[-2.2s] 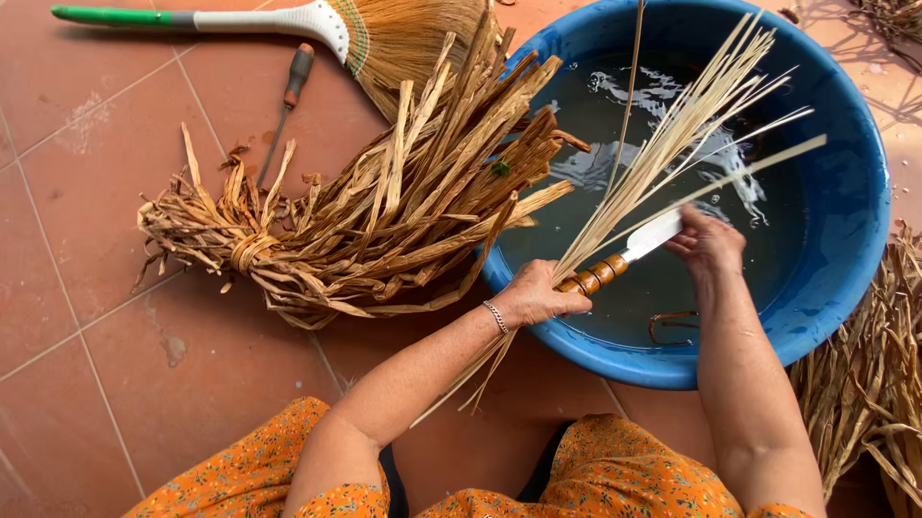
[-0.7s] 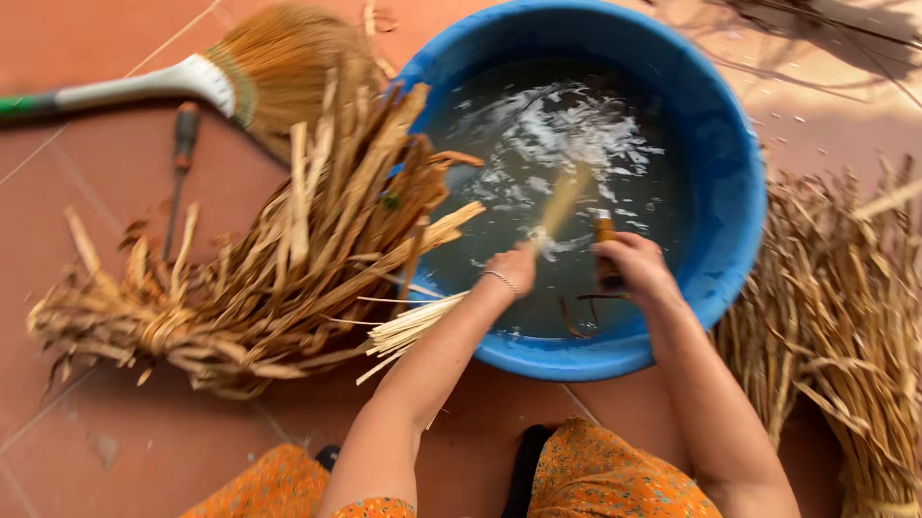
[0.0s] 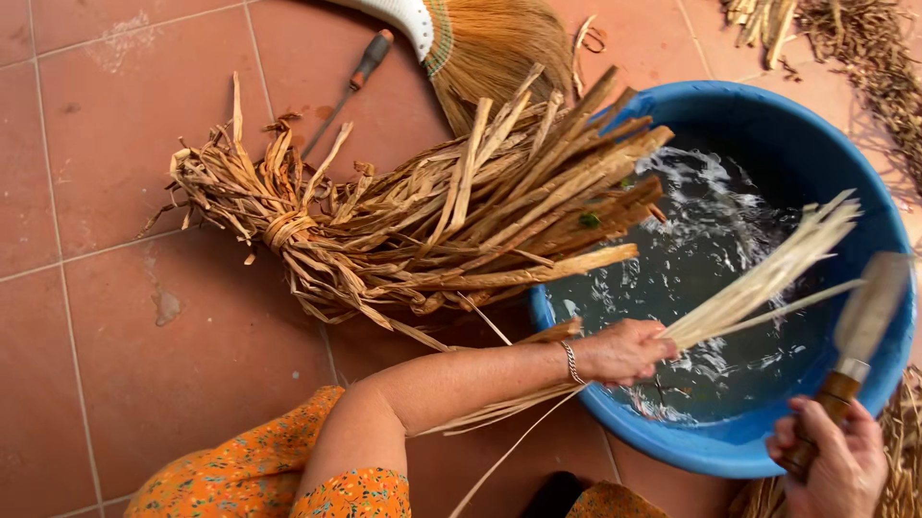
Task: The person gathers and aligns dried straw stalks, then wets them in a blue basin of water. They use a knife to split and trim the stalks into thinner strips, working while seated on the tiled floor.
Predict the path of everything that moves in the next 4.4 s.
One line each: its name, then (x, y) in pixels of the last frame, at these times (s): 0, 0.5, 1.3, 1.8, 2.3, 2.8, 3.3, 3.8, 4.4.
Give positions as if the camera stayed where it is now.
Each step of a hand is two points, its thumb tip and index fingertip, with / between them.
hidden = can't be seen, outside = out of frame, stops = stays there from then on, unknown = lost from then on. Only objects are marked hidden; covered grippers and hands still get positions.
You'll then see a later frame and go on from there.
bunch of pale straw strips: (699, 324) (681, 318) outside outside (827, 137) outside outside (864, 333) (792, 323)
wooden-handled knife: (853, 363) (854, 339) hidden hidden outside outside (913, 426) (806, 419) (740, 418)
tied bundle of dried brown stalks: (761, 501) (761, 501) (761, 501) (761, 501) (761, 501) (761, 501) (761, 501) outside outside
dried stalk bundle with yellow tie: (903, 446) (903, 446) (903, 446) (903, 446) (903, 446) (903, 446) (903, 446) (903, 446) outside
left hand: (675, 350)/(673, 362) (664, 337)/(649, 345) outside outside (736, 152)/(676, 200) outside/(887, 355) outside/(888, 460) (805, 469)/(785, 451) (744, 459)/(726, 443)
right hand: (808, 409)/(823, 405) (804, 381)/(816, 386) unknown

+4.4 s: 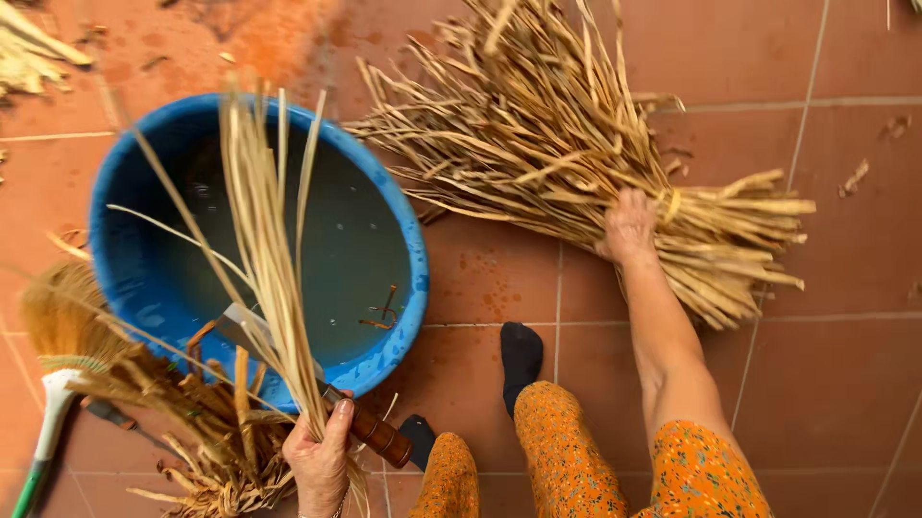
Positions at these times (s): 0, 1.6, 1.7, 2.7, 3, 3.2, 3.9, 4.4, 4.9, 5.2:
bunch of pale straw strips: (281, 302) outside outside hidden outside outside hidden hidden hidden hidden
wooden-handled knife: (324, 391) outside outside outside outside outside outside outside outside outside
tied bundle of dried brown stalks: (555, 209) outside outside outside outside outside hidden hidden hidden hidden
dried stalk bundle with yellow tie: (598, 144) outside outside outside outside outside hidden hidden hidden hidden
right hand: (601, 245)/(618, 225) outside outside outside outside outside outside outside outside outside

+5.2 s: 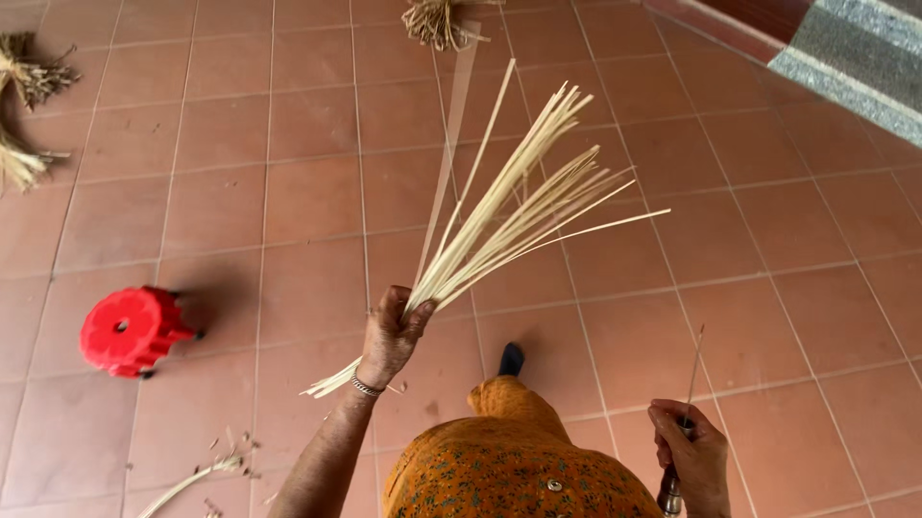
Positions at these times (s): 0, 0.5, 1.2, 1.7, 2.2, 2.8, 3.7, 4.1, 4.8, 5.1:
bunch of pale straw strips: (461, 259) (510, 74) outside outside outside outside outside outside outside outside
wooden-handled knife: (687, 417) (651, 105) outside outside outside outside outside outside outside outside
left hand: (430, 301)/(418, 302) (485, 104)/(473, 109) outside outside outside outside outside outside outside outside
right hand: (653, 407)/(653, 401) (617, 111)/(623, 93) outside outside outside outside outside outside outside outside

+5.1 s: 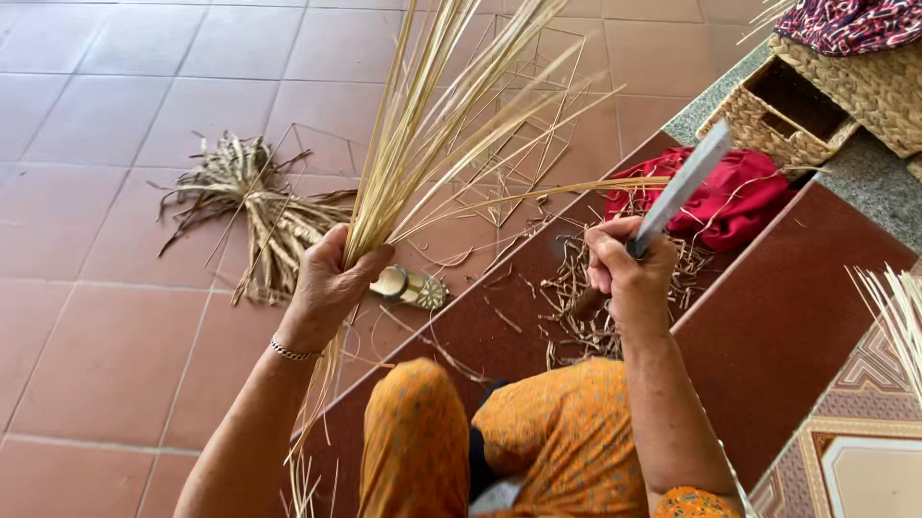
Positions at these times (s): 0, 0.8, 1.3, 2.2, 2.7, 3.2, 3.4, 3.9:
bunch of pale straw strips: (392, 187) (294, 287) (334, 276) (380, 292) (389, 291) (343, 225) (358, 196) (339, 228)
wooden-handled knife: (648, 230) (603, 323) (595, 274) (548, 358) (526, 333) (668, 341) (728, 383) (752, 404)
left hand: (388, 248)/(379, 248) (313, 358)/(317, 355) (331, 357)/(343, 351) (344, 383)/(344, 380) (363, 377)/(365, 371) (340, 278)/(328, 282) (378, 223)/(368, 228) (366, 226)/(362, 225)
right hand: (595, 237)/(593, 240) (561, 353)/(570, 278) (539, 281)/(534, 243) (569, 328)/(495, 305) (544, 324)/(520, 316) (671, 320)/(681, 315) (705, 375)/(755, 351) (737, 418)/(773, 394)

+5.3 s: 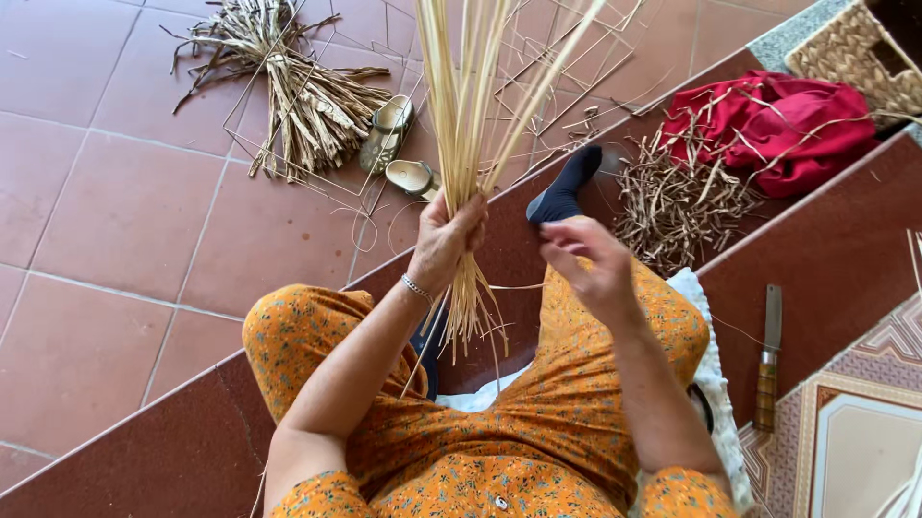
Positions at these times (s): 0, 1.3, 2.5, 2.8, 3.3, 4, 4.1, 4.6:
bunch of pale straw strips: (461, 165) (458, 214) (266, 98) (244, 117) (191, 156) (282, 176) (310, 170) (436, 185)
rectangular wire box frame: (320, 122) (320, 122) (320, 122) (320, 122) (407, 184) (434, 213) stops
single long pale straw strip: hidden (677, 191) (627, 53) (602, 64) (503, 178) (531, 212) (586, 172) (635, 182)
left hand: (479, 200)/(481, 195) (433, 222)/(432, 220) (298, 130)/(292, 135) (275, 129)/(273, 132) (218, 164)/(217, 170) (292, 188)/(280, 179) (318, 179)/(310, 174) (438, 188)/(425, 176)
right hand: (551, 247)/(553, 226) (673, 190)/(681, 183) (623, 16)/(621, 36) (584, 48)/(586, 54) (516, 216)/(517, 224) (530, 229)/(536, 226) (575, 200)/(568, 200) (619, 183)/(599, 182)

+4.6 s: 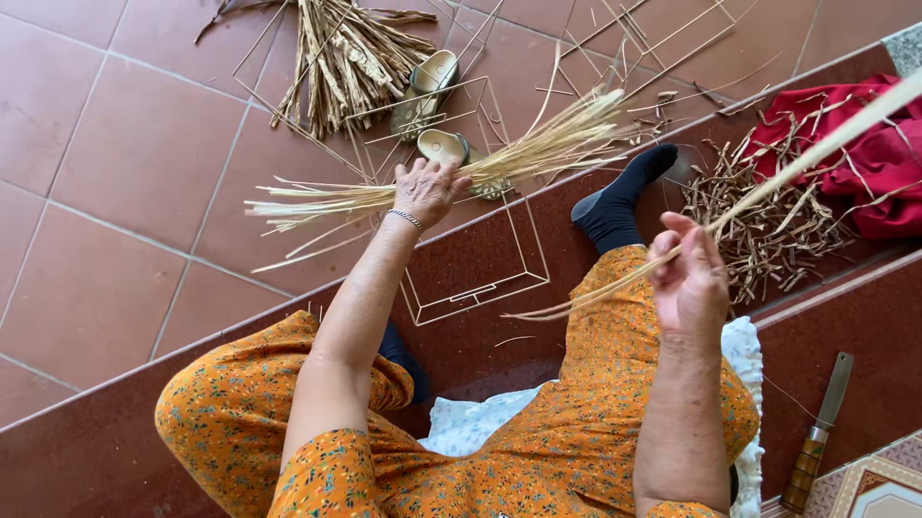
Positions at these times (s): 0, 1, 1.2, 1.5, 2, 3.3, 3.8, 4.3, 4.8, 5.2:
bunch of pale straw strips: (468, 176) (448, 165) stops
wooden-handled knife: (820, 430) (820, 430) (820, 430) (820, 430) (820, 430) (820, 430) (820, 430) (817, 423) outside (729, 316)
single long pale straw strip: (713, 227) (691, 314) (652, 320) (629, 307) (596, 257) (346, 223) (356, 282) (367, 250) (284, 272) (191, 313)
left hand: (470, 181)/(458, 163) (522, 368)/(526, 355) (533, 380)/(537, 368) (534, 382)/(536, 372) (511, 309)/(512, 309) (381, 240)/(378, 243) (487, 328)/(504, 317) (472, 271)/(467, 270) (447, 267)/(445, 266) (424, 281)/(421, 277)
right hand: (692, 225)/(666, 218) (664, 317)/(663, 299) (624, 361)/(627, 333) (565, 363)/(566, 348) (555, 311)/(556, 306) (525, 289)/(522, 284) (541, 316)/(537, 314) (783, 429)/(838, 432) (903, 476)/outside (709, 341)/(768, 291)

